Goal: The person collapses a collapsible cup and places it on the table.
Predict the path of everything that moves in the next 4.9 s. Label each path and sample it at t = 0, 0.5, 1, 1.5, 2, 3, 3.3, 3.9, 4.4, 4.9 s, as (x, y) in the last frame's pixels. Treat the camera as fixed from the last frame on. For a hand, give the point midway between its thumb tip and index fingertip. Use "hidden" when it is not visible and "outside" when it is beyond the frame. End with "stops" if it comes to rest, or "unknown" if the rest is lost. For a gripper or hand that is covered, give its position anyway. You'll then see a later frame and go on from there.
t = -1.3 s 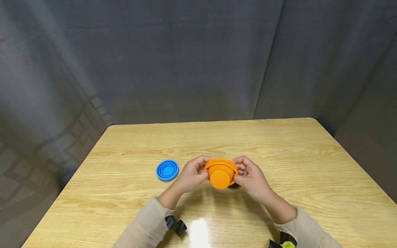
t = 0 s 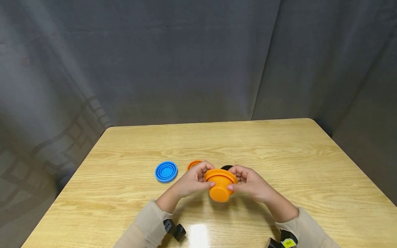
light orange collapsible cup: (220, 185) (220, 183) (219, 180) (223, 177) (222, 178) (223, 181) (222, 181) (220, 180) (227, 177) (232, 176)
left hand: (218, 180) (217, 179) (217, 175) (218, 176) (217, 176) (218, 179) (218, 180) (219, 181) (222, 180) (226, 174)
right hand: (229, 185) (229, 184) (229, 184) (230, 179) (232, 179) (234, 183) (235, 181) (233, 177) (236, 176) (241, 175)

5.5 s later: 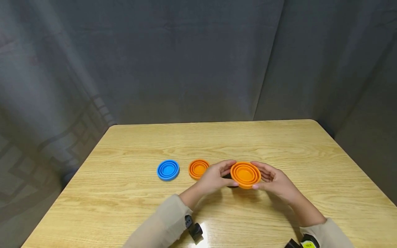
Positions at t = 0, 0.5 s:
light orange collapsible cup: (246, 174) (259, 173)
left hand: (241, 173) (257, 172)
right hand: (255, 175) (270, 174)

